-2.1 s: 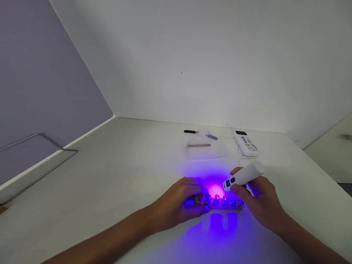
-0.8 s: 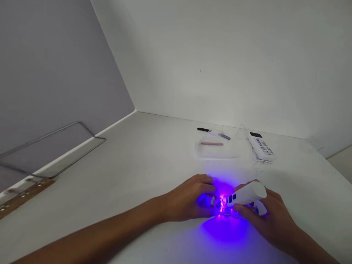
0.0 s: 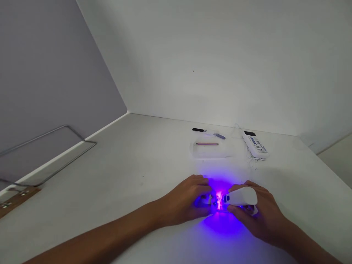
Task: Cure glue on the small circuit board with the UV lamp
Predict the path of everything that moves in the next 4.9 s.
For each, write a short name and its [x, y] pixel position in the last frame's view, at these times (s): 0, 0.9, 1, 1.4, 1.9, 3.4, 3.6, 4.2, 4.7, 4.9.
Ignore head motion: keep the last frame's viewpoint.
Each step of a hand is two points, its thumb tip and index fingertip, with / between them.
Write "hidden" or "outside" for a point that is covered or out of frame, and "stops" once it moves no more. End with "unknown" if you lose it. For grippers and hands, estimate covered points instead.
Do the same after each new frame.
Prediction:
white handheld UV lamp: [241, 197] [241, 187] [241, 187] [241, 188] [242, 190] [241, 190] [242, 190] [241, 189] stops
left hand: [217, 208]/[209, 208] [216, 209]/[208, 207] [216, 209]/[210, 207] [216, 209]/[209, 207] [215, 210]/[218, 203] [213, 209]/[213, 207] [213, 208]/[214, 207] [215, 202]/[214, 206] [215, 202]/[216, 202] [214, 202]/[214, 202]
right hand: [226, 205]/[232, 211] [233, 194]/[234, 204] [232, 195]/[234, 204] [232, 196]/[235, 205] [232, 196]/[234, 204] [231, 197]/[235, 205] [232, 197]/[234, 204] [234, 195]/[235, 204] [239, 197]/[234, 202] [242, 196]/[234, 202]

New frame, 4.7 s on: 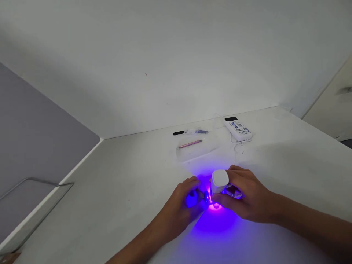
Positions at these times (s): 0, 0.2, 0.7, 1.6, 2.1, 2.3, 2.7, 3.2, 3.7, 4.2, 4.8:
white handheld UV lamp: [219, 182] [220, 182] [220, 182] [221, 182] [221, 181] [221, 181] [221, 180] [223, 186] [224, 186] [224, 183] [225, 188]

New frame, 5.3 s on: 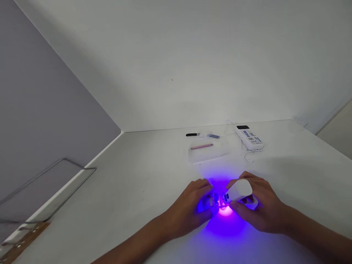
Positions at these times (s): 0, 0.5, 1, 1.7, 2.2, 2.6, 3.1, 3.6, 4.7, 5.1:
white handheld UV lamp: [238, 191] [246, 201] [245, 197] [237, 183] [234, 181] [232, 183] stops
right hand: [231, 198]/[234, 207] [239, 204]/[232, 202] [238, 200]/[231, 201] [229, 190]/[232, 197] [227, 189]/[229, 196] [226, 193]/[228, 200] [226, 193]/[230, 202] [227, 194]/[233, 203] [225, 194]/[231, 199] [227, 193]/[230, 199]

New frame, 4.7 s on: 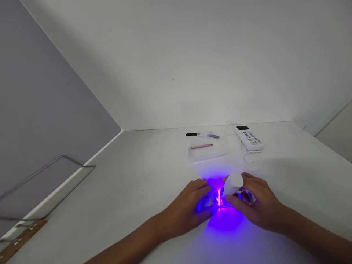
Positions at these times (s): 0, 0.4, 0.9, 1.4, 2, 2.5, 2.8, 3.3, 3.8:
white handheld UV lamp: [233, 185] [233, 184] [233, 184] [233, 185] [235, 183] [238, 182] [238, 182] [237, 181] [236, 178]
left hand: [215, 206]/[214, 205] [215, 205]/[213, 205] [216, 205]/[214, 204] [215, 205]/[213, 205] [214, 206]/[213, 206] [225, 212]/[229, 192] [225, 206]/[228, 196] [228, 206]/[232, 194] [218, 201]/[220, 194]
right hand: [224, 194]/[230, 199] [226, 193]/[229, 199] [227, 193]/[229, 199] [226, 194]/[228, 197] [228, 193]/[232, 200] [230, 190]/[232, 198] [230, 190]/[232, 197] [229, 189]/[231, 196] [230, 186]/[234, 195]

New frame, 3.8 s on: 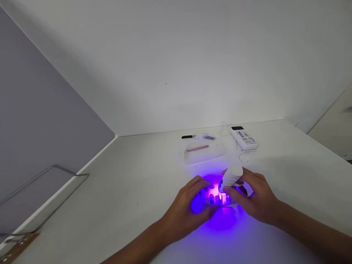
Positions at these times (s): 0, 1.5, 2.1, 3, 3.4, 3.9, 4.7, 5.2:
white handheld UV lamp: [231, 177] [227, 175] [231, 177] [233, 177] [228, 180] [228, 185] stops
left hand: [214, 201]/[216, 194] [202, 185]/[204, 192] [202, 186]/[201, 193] [195, 180]/[197, 192] [193, 189]/[198, 194] [192, 197]/[198, 203] [192, 197]/[199, 203] [194, 196]/[203, 201]
right hand: [225, 185]/[230, 194] [222, 184]/[224, 191] [224, 186]/[225, 192] [224, 187]/[226, 192] [223, 189]/[224, 194] [221, 193]/[227, 199] [226, 195]/[223, 199] [224, 191]/[227, 199]

